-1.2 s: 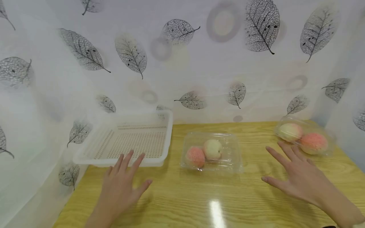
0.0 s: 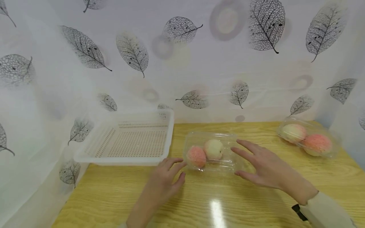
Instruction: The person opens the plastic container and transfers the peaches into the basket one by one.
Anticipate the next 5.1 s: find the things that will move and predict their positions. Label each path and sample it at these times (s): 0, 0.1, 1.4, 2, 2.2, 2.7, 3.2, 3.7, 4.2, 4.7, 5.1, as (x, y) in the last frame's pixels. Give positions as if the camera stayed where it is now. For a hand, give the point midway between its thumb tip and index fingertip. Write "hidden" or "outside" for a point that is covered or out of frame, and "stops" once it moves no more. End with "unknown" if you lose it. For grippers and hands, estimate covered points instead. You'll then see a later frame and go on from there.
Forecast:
clear plastic clamshell container: (212, 153) (213, 152) (222, 153) (225, 153) (225, 153) (226, 153) (224, 152) stops
left hand: (185, 171) (187, 170) (197, 168) (199, 169) (199, 169) (200, 170) (198, 167) (195, 167) (194, 166) (196, 165) (201, 166)
right hand: (233, 160) (232, 160) (233, 159) (211, 160) (210, 161) (209, 161) (211, 161) (232, 162) (250, 167) (253, 172) (252, 171)

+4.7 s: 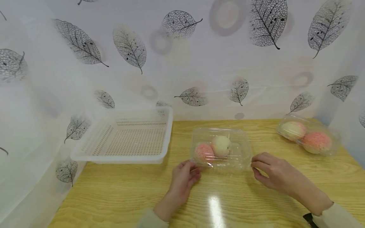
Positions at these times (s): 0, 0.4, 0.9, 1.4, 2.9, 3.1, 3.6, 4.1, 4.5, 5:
right hand: (253, 171) (251, 169) (251, 166) (252, 164) (256, 153) (257, 150) (259, 144) (257, 134) (256, 127) (254, 123)

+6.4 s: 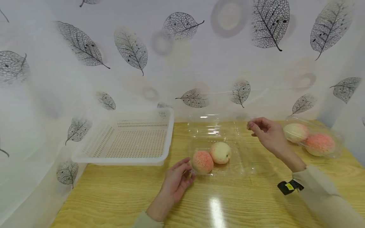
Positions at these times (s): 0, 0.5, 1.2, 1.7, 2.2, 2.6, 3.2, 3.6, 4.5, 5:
clear plastic clamshell container: (218, 146) (219, 146) (217, 146) (217, 148) (218, 150) (215, 152) (212, 153) stops
left hand: (190, 163) (191, 164) (188, 165) (186, 167) (186, 169) (183, 172) (180, 169) (176, 178) (135, 163) (130, 162)
right hand: (249, 125) (246, 126) (242, 128) (242, 135) (242, 137) (238, 139) (234, 141) (233, 146) (230, 155) (232, 156)

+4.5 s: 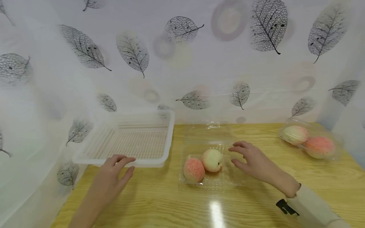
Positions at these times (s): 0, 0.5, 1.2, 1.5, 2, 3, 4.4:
pink and cream peach: (212, 160) (212, 160) (212, 160) (212, 160) (212, 160) (209, 164) (214, 167)
left hand: (136, 164) (130, 163) (127, 164) (127, 165) (127, 165) (124, 164) (124, 164)
right hand: (230, 156) (231, 157) (226, 158) (224, 159) (218, 158) (206, 162) (212, 170)

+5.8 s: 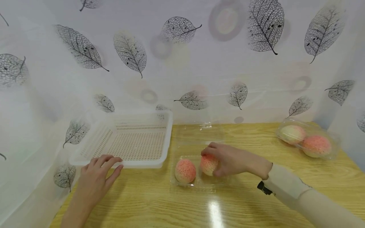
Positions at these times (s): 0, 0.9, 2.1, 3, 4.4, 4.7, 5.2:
pink and cream peach: (209, 165) (206, 157) (195, 147) (182, 137) (149, 141) (147, 144) (146, 151)
right hand: (208, 165) (204, 159) (193, 149) (179, 140) (146, 143) (145, 145) (144, 151)

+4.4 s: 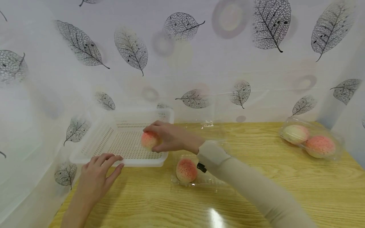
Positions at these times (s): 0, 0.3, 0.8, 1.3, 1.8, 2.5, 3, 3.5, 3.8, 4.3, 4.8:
pink and cream peach: (150, 140) (148, 143) (147, 150) (150, 151) (151, 151) (144, 152) (138, 153) stops
right hand: (147, 142) (146, 144) (145, 151) (149, 151) (150, 148) (148, 152) (144, 153) (149, 148) (154, 148) (160, 154) (172, 161)

